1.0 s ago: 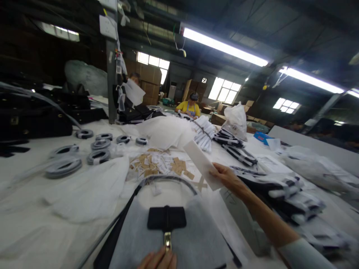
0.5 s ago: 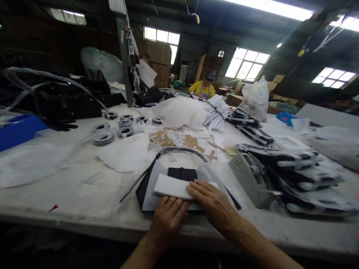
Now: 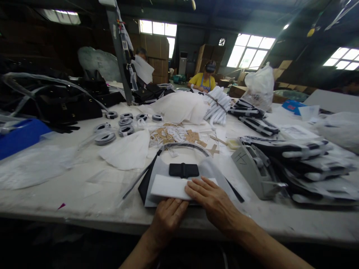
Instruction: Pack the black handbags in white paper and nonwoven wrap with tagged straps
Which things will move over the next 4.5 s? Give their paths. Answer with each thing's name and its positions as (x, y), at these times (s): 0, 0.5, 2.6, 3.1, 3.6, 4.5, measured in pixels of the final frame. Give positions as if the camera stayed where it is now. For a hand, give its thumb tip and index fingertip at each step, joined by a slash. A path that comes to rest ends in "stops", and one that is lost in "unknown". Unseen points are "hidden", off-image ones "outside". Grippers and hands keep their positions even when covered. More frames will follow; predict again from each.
white foam stick: hidden hidden (213, 123) (212, 125) (226, 141) (197, 202)
left hand: (183, 207)/(189, 202) (187, 199)/(190, 185) unknown
right hand: (202, 197)/(185, 191) (202, 202)/(184, 190) (220, 126)/(221, 123) (223, 127)/(224, 127) (272, 138)/(270, 139) (225, 205)/(226, 199)

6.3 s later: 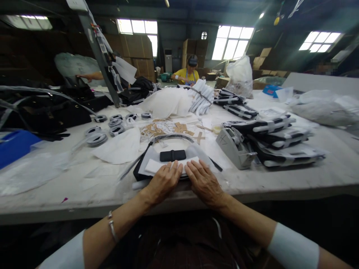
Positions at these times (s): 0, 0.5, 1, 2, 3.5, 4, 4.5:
black handbag in nonwoven wrap: (173, 162) (166, 159) (166, 158) (166, 151) (160, 150) (164, 150) (161, 148)
white rectangular foam pad: (173, 167) (165, 160) (162, 164) hidden hidden hidden hidden
white foam stick: (140, 185) (138, 182) (135, 179) (129, 177) (126, 179) (128, 177) (126, 179)
translucent wrapping strip: hidden hidden hidden (218, 179) (184, 187) (185, 181) (186, 177)
left hand: (174, 175)/(182, 166) (171, 171)/(178, 158) (167, 169)/(175, 162) (159, 157)/(159, 146) (155, 155)/(153, 144) (157, 156)/(156, 145) (155, 155)/(152, 145)
right hand: (192, 177)/(184, 168) (185, 162)/(181, 159) (181, 167)/(175, 161) (214, 168)/(213, 171) (177, 166)/(175, 154) unknown

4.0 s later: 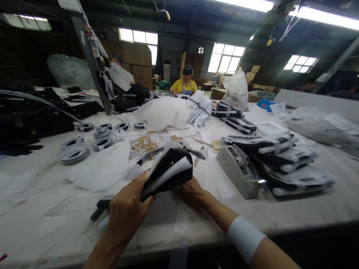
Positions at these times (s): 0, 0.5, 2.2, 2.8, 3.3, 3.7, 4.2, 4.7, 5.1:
black handbag in nonwoven wrap: (157, 178) (154, 175) (166, 184) (166, 185) (165, 186) (165, 188) (166, 189) stops
white foam stick: (104, 223) (101, 226) (130, 218) (128, 216) (128, 216) (126, 217) (128, 216) (130, 213) (129, 214)
translucent wrapping strip: (181, 215) (182, 206) (191, 221) (182, 156) (186, 179) (185, 186) (187, 185) (189, 190) (189, 188)
left hand: (148, 187)/(147, 172) (145, 185)/(142, 172) (178, 204)/(182, 191) (175, 206)/(184, 193) (174, 207)/(183, 195) (182, 216)/(184, 197) (182, 210)/(186, 197) stops

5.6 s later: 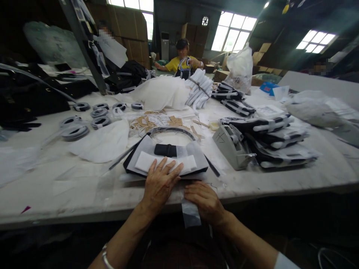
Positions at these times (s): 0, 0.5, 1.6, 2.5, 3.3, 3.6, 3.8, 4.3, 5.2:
translucent wrapping strip: (190, 211) (190, 190) (182, 161) (183, 160) (184, 159) (186, 160) (185, 158) (183, 159) (185, 164)
piece of clear tape: hidden hidden hidden hidden (246, 148) (250, 147) (255, 148) (249, 171) (183, 162)
left hand: (177, 176)/(183, 165) (175, 176)/(182, 168) (182, 173)/(183, 175) (185, 175)/(187, 168) stops
right hand: (193, 197)/(184, 198) (192, 185)/(188, 185) (186, 161)/(188, 168) (183, 157)/(185, 157) (241, 145)/(240, 151) (246, 142)/(248, 147) (258, 146)/(259, 151) (247, 169)/(252, 177) (180, 162)/(182, 152)

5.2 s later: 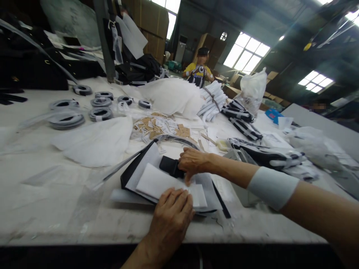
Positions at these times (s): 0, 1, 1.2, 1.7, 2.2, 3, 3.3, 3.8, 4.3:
black handbag in nonwoven wrap: (170, 179) (167, 180) (168, 176) (171, 178) (168, 178) (171, 180) (173, 182) (175, 181) (180, 181)
white rectangular foam pad: (171, 188) (161, 188) (163, 183) (167, 185) (167, 189) (174, 188) (179, 190) (178, 189) (185, 186)
white foam stick: (128, 197) (115, 192) (118, 190) hidden hidden hidden hidden hidden hidden
translucent wrapping strip: (192, 188) (190, 172) (190, 170) (191, 173) (193, 176) (193, 187) (197, 187) (199, 186) (202, 186)
left hand: (193, 207)/(195, 198) (182, 208)/(191, 205) (180, 207)/(191, 201) (166, 199)/(169, 173) (152, 200)/(159, 181) (132, 204)/(146, 184) (132, 213)/(150, 195) (134, 202)/(145, 189) (138, 192)/(151, 178)
right hand: (185, 183)/(188, 171) (189, 217)/(183, 187) (189, 214)/(184, 185) (165, 215)/(166, 178) (164, 202)/(158, 178) (156, 199)/(149, 181) (163, 205)/(155, 190) (162, 200)/(152, 188) (157, 199)/(159, 180)

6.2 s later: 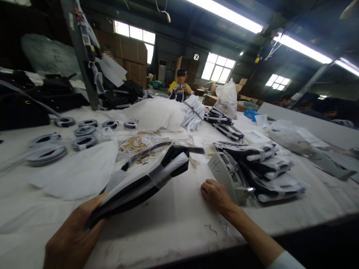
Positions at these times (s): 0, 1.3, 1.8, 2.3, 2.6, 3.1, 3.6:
black handbag in nonwoven wrap: (143, 183) (142, 176) (148, 176) (149, 174) (149, 174) (149, 174) (166, 200)
white rectangular foam pad: (137, 173) (135, 172) (140, 172) (139, 171) (139, 172) (139, 171) (169, 204)
translucent wrapping strip: (159, 176) (155, 172) (162, 170) (161, 169) (161, 169) (161, 169) (189, 201)
translucent wrapping strip: (216, 213) (152, 224) (144, 236) (144, 236) (148, 230) (149, 219) (149, 219)
left hand: (105, 215)/(105, 196) (106, 211)/(101, 199) (109, 212)/(107, 198) (108, 212)/(107, 198) (108, 213)/(106, 198) (109, 212)/(105, 199) (132, 227)/(144, 213)
right hand: (205, 188)/(203, 192) (159, 184)/(153, 181) outside outside outside/(144, 263) (158, 233)/(162, 240) outside

